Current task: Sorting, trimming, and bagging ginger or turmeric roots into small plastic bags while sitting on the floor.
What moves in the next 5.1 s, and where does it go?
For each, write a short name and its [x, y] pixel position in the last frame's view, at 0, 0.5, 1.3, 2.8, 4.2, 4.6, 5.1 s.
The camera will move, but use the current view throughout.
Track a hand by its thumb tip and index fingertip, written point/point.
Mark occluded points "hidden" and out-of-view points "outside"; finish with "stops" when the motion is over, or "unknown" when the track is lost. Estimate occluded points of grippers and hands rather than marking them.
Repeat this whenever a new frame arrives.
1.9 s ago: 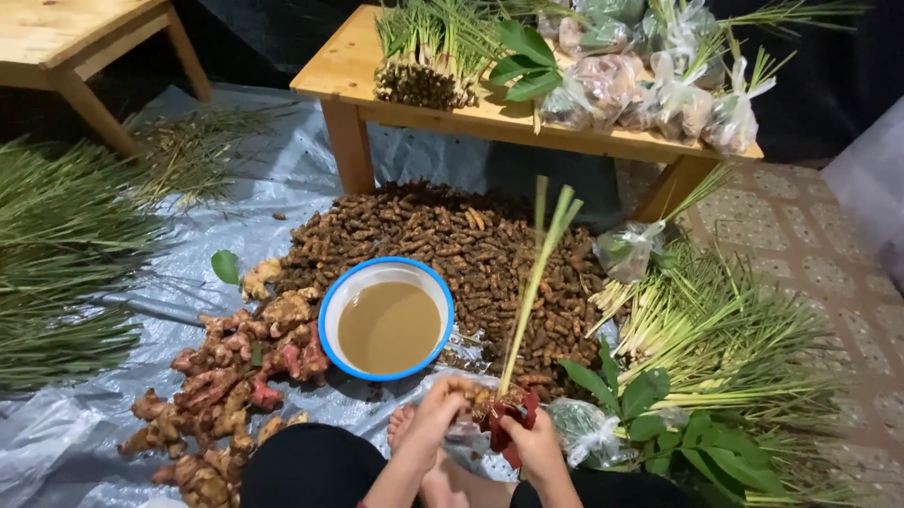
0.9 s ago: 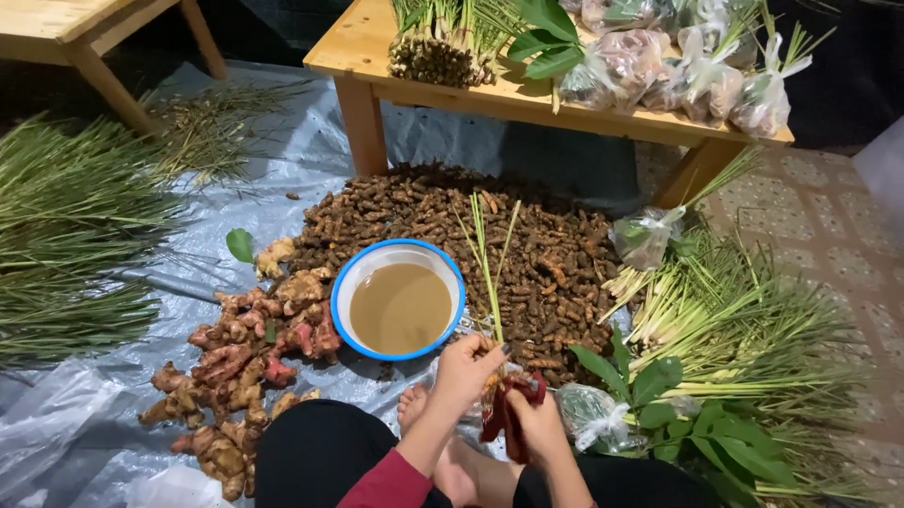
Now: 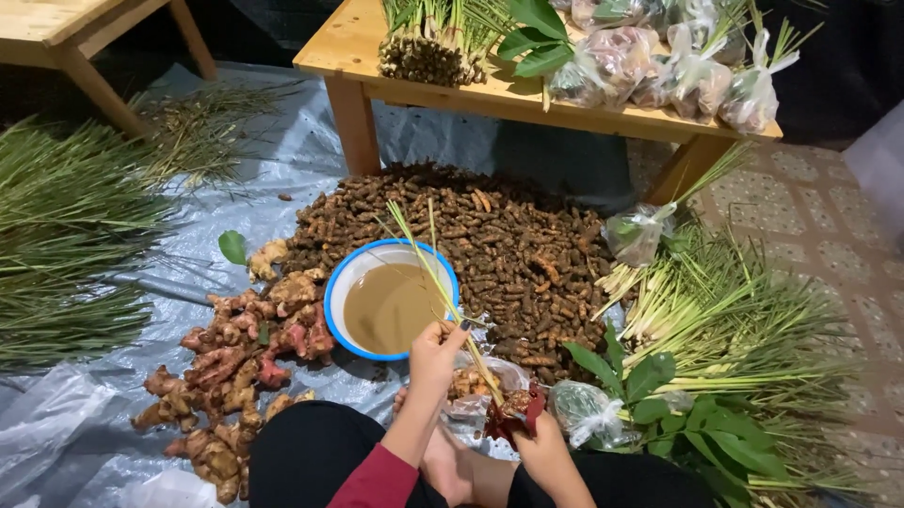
red cloth: [514, 413] [527, 407] [527, 414] [517, 414] [515, 402] [530, 396] [520, 401]
lemongrass stalk: [453, 310] [440, 309] [428, 320] [461, 306] [522, 328] [558, 328] [556, 326]
left hand: [462, 332]/[461, 338] [464, 334]/[464, 342] [436, 327]/[442, 333] [474, 333]/[475, 342] [492, 365]/[502, 334] [492, 430]/[496, 413] [493, 423]/[490, 415]
right hand: [514, 431]/[502, 414] [533, 403]/[531, 404] [535, 414]/[542, 394] [517, 425]/[510, 412] [514, 402]/[508, 387] [534, 389]/[530, 375] [517, 398]/[517, 384]

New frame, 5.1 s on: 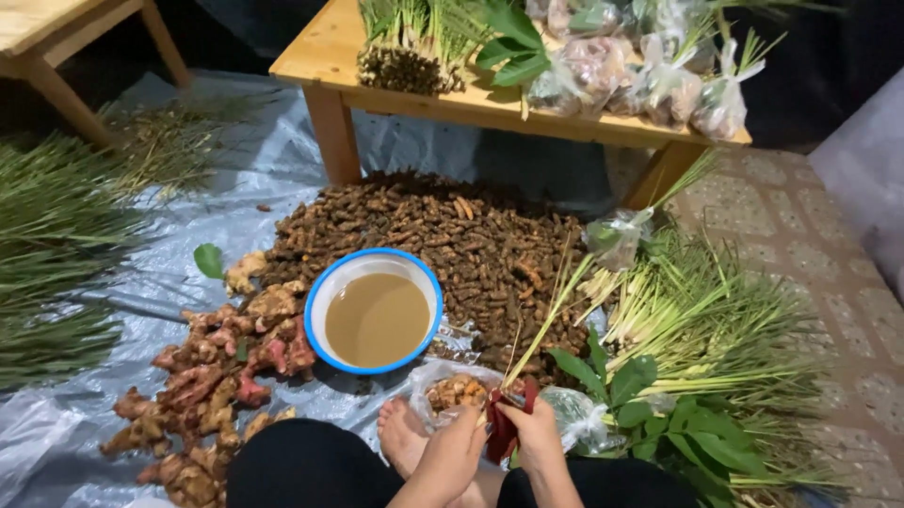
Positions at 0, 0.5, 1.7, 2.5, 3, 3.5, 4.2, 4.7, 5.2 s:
red cloth: [507, 411] [526, 398] [572, 360] [522, 409] [514, 410] [508, 410] [518, 405] [513, 395] [517, 395]
lemongrass stalk: [541, 334] [545, 358] [531, 387] [528, 313] [489, 307] [428, 314] [409, 353] [420, 388] [415, 377]
open clear plastic bag of turmeric: [453, 392] [453, 392] [453, 392] [453, 392] [453, 392] [453, 392] [453, 392] [471, 387] [482, 394]
left hand: [481, 435]/[478, 426] [480, 442]/[477, 437] [448, 469]/[449, 464] [492, 409]/[493, 407] [481, 366]/[485, 354] [442, 323]/[458, 334] [433, 369]/[443, 357] [449, 388]/[456, 376] [444, 385]/[431, 402]
right hand: [504, 408]/[504, 394] [534, 379]/[532, 366] [584, 337]/[583, 332] [538, 390]/[524, 397] [515, 410]/[504, 405] [502, 410]/[493, 419] [510, 397]/[523, 410] [516, 392]/[508, 393] [518, 395]/[507, 391]

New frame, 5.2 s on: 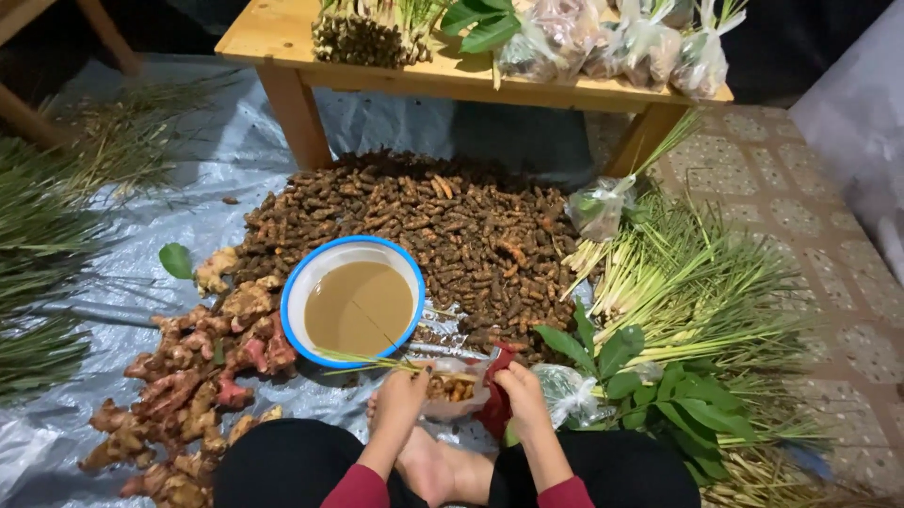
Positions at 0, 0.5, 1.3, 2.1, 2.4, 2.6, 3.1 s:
red cloth: [499, 375] [527, 373] [669, 334] [652, 328] [647, 333] [649, 332] [663, 345]
lemongrass stalk: [395, 364] [375, 364] [366, 362] hidden hidden hidden hidden
open clear plastic bag of turmeric: [452, 388] [449, 388] [488, 339] hidden hidden hidden hidden
left hand: [426, 370]/[414, 387] [414, 371]/[407, 364] [418, 337]/[418, 339] [589, 299]/[600, 294] [591, 308]/[590, 292] [584, 296]/[586, 292] [580, 312]/[577, 321]
right hand: [500, 375]/[489, 372] [532, 371]/[525, 376] [706, 340]/[695, 314] [679, 338]/[673, 315] [673, 344]/[668, 322] [674, 340]/[668, 320] [687, 355]/[683, 339]

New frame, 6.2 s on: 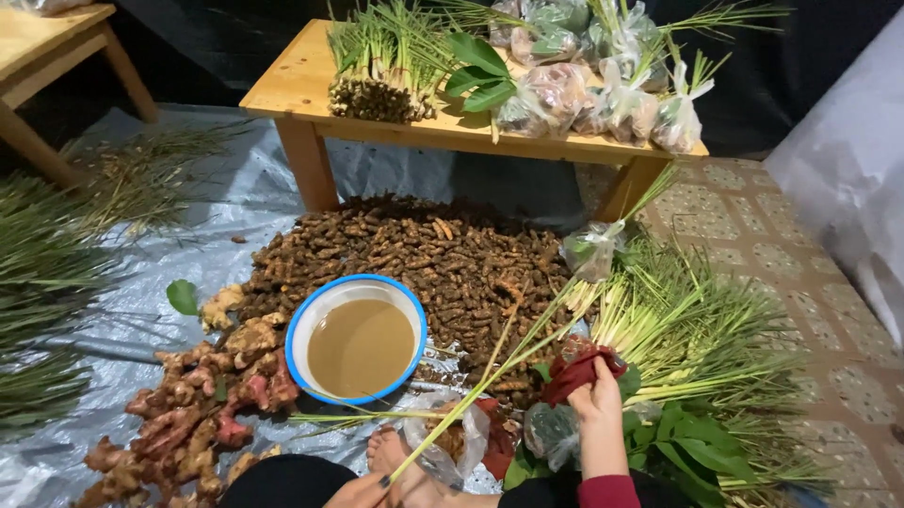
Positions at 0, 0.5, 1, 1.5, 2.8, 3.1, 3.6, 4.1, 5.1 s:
red cloth: [579, 368] [490, 397] [521, 375] [521, 376] [483, 418] [484, 422] [490, 427] [494, 424] [492, 405]
lemongrass stalk: [477, 392] [504, 356] [513, 377] [512, 378] [461, 315] [444, 299] [436, 292] [491, 294] [520, 310]
left hand: [388, 480]/[390, 496] [450, 436]/[456, 453] [450, 452]/[462, 471] [455, 472]/[469, 475] [470, 364]/[467, 370] [457, 345]/[452, 352] [449, 343]/[442, 348] [470, 389]/[479, 376] [475, 423]/[472, 421]
right hand: [599, 357]/[591, 350] [496, 391]/[491, 387] [533, 359]/[528, 350] [532, 358]/[526, 351] [487, 415]/[477, 419] [486, 427]/[477, 437] [488, 434]/[481, 422] [504, 422]/[495, 419] [494, 408]/[489, 397]

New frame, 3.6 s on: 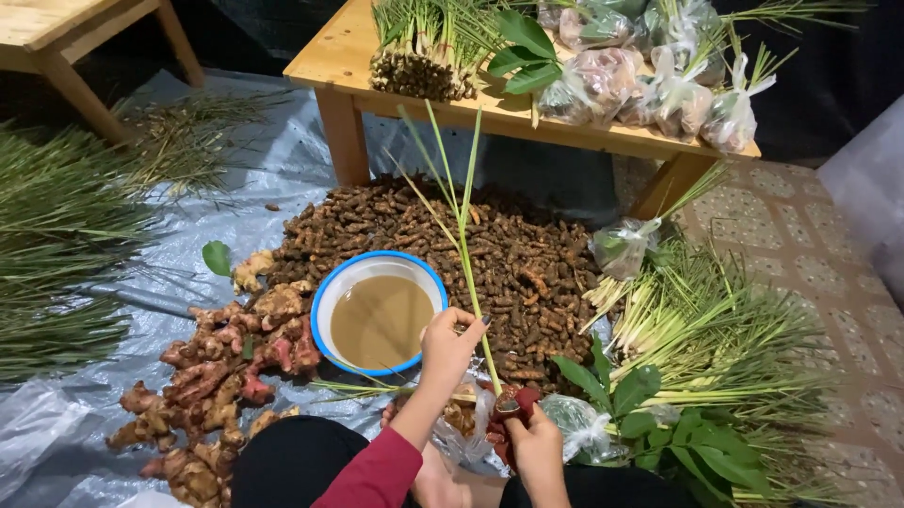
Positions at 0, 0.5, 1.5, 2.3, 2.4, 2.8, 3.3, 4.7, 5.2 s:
red cloth: [511, 412] [515, 410] [515, 392] [535, 378] [537, 374] [540, 374] [504, 402] [559, 366] [592, 355]
lemongrass stalk: [469, 275] [524, 282] [551, 300] [538, 369] [536, 367] [536, 358] [529, 337] [520, 386] [521, 394]
left hand: [480, 325]/[472, 330] [496, 372]/[506, 361] [499, 406]/[496, 403] [481, 450]/[480, 450] [478, 450]/[477, 448] [475, 444]/[478, 440] [480, 408]/[491, 413] [441, 461]/[449, 476] [406, 468]/[403, 485]
right hand: [509, 419]/[503, 407] [525, 410]/[516, 406] [517, 395]/[512, 384] [556, 356]/[547, 355] [553, 353]/[548, 353] [562, 349]/[552, 347] [505, 394]/[494, 407] [578, 343]/[572, 342] [618, 339]/[612, 341]

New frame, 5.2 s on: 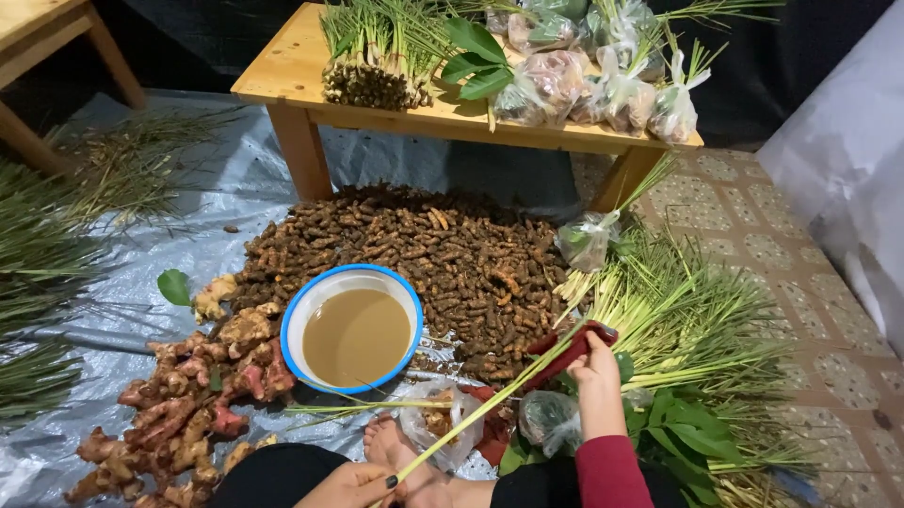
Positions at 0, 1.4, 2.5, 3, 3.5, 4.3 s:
red cloth: [568, 349] [495, 399] [510, 396] [498, 405] [497, 428] [496, 410]
lemongrass stalk: [501, 395] [511, 321] [497, 328] [507, 326] [476, 347] [382, 337]
left hand: [391, 484]/[389, 502] [468, 429]/[470, 429] [460, 449]/[458, 446] [451, 401]/[455, 399] [479, 338]/[488, 341] [392, 340]/[405, 338]
right hand: [592, 331]/[586, 333] [495, 393]/[489, 385] [534, 373]/[524, 378] [505, 401]/[492, 397] [503, 413]/[498, 419] [503, 425]/[497, 419]

